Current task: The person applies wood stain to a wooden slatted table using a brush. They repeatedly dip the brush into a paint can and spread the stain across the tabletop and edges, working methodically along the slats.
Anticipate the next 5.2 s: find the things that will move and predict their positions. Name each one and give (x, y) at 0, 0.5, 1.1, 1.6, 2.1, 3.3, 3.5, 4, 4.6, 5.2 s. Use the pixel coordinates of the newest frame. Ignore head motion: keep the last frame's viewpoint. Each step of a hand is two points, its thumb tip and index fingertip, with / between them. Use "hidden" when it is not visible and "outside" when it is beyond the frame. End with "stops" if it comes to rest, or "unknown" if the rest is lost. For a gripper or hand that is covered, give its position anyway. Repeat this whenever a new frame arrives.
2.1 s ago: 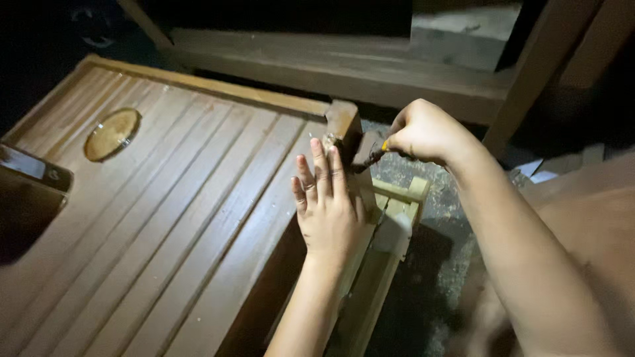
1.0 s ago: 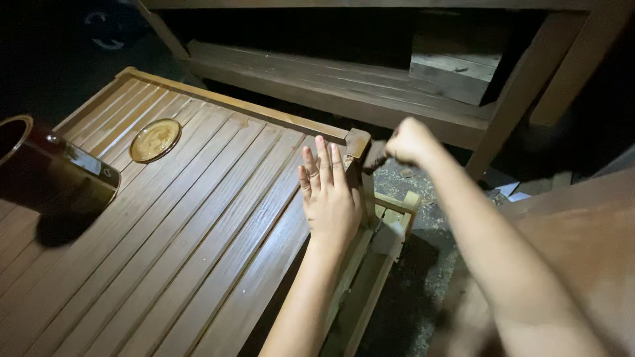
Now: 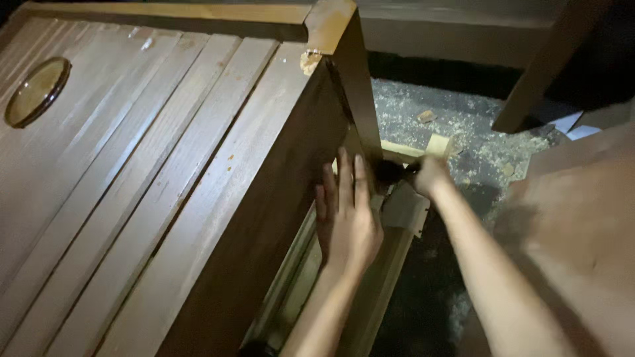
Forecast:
paintbrush with yellow and black handle: (403, 171) (413, 174) (399, 192) (396, 189) (410, 95) (390, 179) (394, 150) (411, 141) (388, 143) (401, 170)
left hand: (361, 208)/(355, 156) (357, 211)/(350, 163) (354, 214)/(352, 165) (357, 219)/(348, 167) (355, 178)/(321, 117) (347, 221)/(347, 173) (352, 219)/(346, 172) (355, 214)/(343, 168) (358, 189)/(334, 142) (345, 200)/(332, 154)
right hand: (401, 175)/(404, 172) (413, 179)/(410, 165) (402, 195)/(400, 187) (390, 194)/(392, 187) (431, 110)/(430, 99) (409, 191)/(404, 169) (413, 172)/(410, 169) (430, 159)/(432, 144) (405, 161)/(405, 157) (415, 190)/(413, 182)

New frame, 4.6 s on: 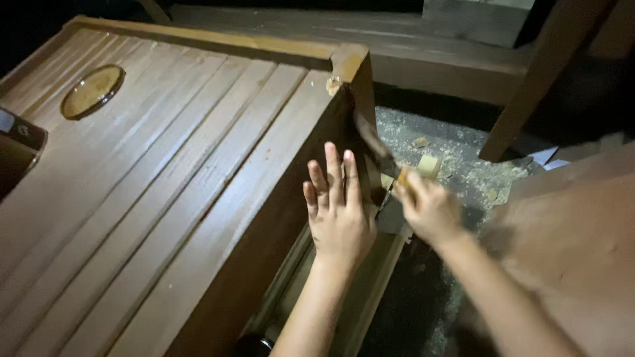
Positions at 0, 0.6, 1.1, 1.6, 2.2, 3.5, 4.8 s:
paintbrush with yellow and black handle: (386, 162) (396, 187) (385, 208) (396, 204) (395, 170) (388, 196) (401, 150)
left hand: (360, 195)/(344, 155) (348, 205)/(341, 165) (354, 224)/(347, 190) (360, 221)/(352, 187) (360, 227)/(350, 191) (361, 232)/(349, 198) (369, 231)/(365, 194)
right hand: (400, 178)/(400, 175) (408, 205)/(406, 199) (394, 210)/(389, 203) (414, 226)/(424, 226) (409, 190)/(411, 191) (399, 212)/(407, 208) (417, 173)/(421, 168)

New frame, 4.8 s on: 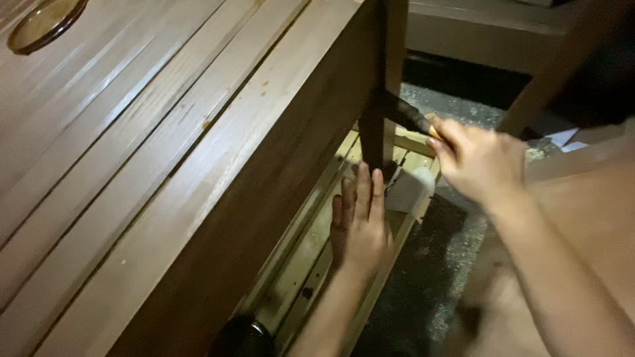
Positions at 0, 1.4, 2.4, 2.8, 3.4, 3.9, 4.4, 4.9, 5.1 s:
paintbrush with yellow and black handle: (418, 121) (399, 132) (432, 76) (415, 164) (412, 133) (404, 26) (401, 36) outside outside
left hand: (375, 216)/(374, 171) (393, 195)/(381, 152) (343, 148)/(311, 77) (369, 171)/(357, 118) (385, 170)/(366, 115) (262, 112)/(214, 28) (146, 123)/(62, 45) (121, 69)/outside (148, 30)/outside
right hand: (435, 149)/(440, 143) (411, 149)/(416, 134) (447, 106)/(454, 97) (422, 176)/(417, 173) (414, 146)/(418, 141) (430, 58)/(412, 36) (427, 61)/(408, 35) outside outside

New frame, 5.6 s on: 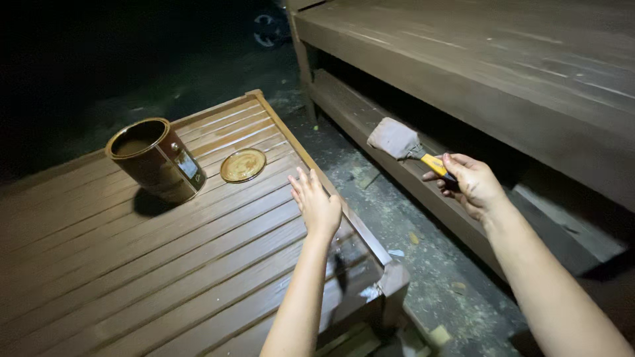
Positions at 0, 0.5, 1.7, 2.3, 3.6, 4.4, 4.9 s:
paintbrush with yellow and black handle: (415, 152) (392, 132) (261, 134) (185, 142) (192, 286) (347, 293) (341, 334)
left hand: (331, 197)/(310, 171) (322, 180)/(299, 158) (233, 238)/(194, 234) (187, 251)/(140, 258) (304, 336)/outside (390, 319)/(417, 337) (386, 328)/(404, 348)
right hand: (445, 157)/(434, 161) (414, 140)/(408, 138) (284, 129)/(281, 131) (210, 130)/(203, 137) (193, 257)/(195, 285) (341, 294)/(345, 287) outside

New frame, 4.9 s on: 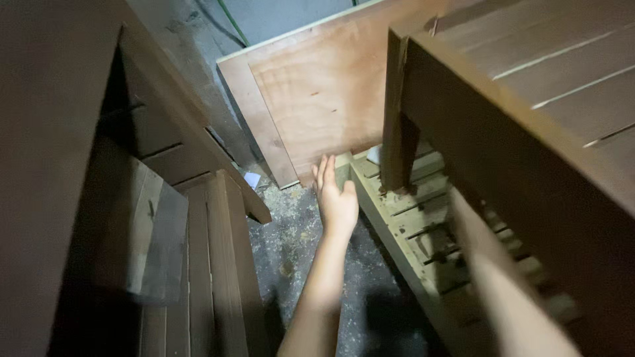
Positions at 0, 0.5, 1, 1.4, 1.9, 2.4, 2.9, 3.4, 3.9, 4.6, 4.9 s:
paintbrush with yellow and black handle: (403, 170) (411, 170) (419, 181) (416, 176) (405, 194) (398, 108) outside hidden hidden hidden hidden
left hand: (346, 184)/(331, 157) (340, 179)/(325, 150) (333, 197)/(318, 171) (336, 197)/(323, 172) (338, 188)/(324, 160) (349, 123)/(326, 84) outside unknown
right hand: (443, 166)/(442, 166) (420, 191)/(428, 182) (428, 188)/(425, 188) (417, 194)/(416, 191) (413, 192)/(407, 191) (412, 130)/(411, 129) unknown

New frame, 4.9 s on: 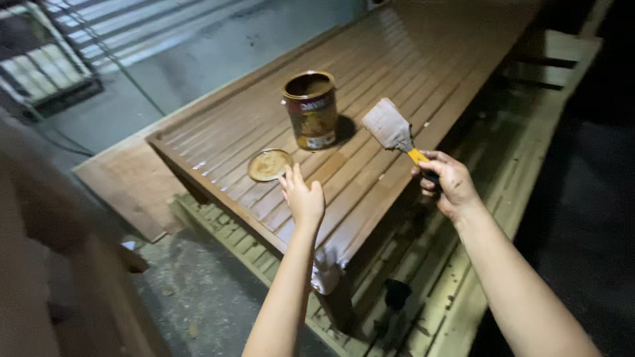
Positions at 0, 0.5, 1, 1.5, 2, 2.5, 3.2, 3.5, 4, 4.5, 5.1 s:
paintbrush with yellow and black handle: (405, 142) (385, 142) (366, 159) (318, 205) (336, 251) (332, 285) (315, 284) (324, 301) (326, 322) (330, 302) (332, 196)
left hand: (316, 180)/(295, 161) (291, 186)/(271, 169) (296, 224)/(265, 216) (277, 265)/(242, 263) (305, 296)/(277, 304) (312, 334)/(288, 341) (305, 351)/outside (308, 356)/outside (308, 356)/outside outside (313, 283)/(286, 282)
right hand: (424, 162)/(420, 154) (403, 155)/(397, 151) (381, 158)/(375, 159) (340, 203)/(333, 200) (348, 241)/(343, 243) (333, 280)/(336, 283) (319, 286)/(320, 285) (334, 306)/(334, 304) (344, 322)/(332, 315) (344, 301)/(333, 293) (342, 181)/(342, 185)

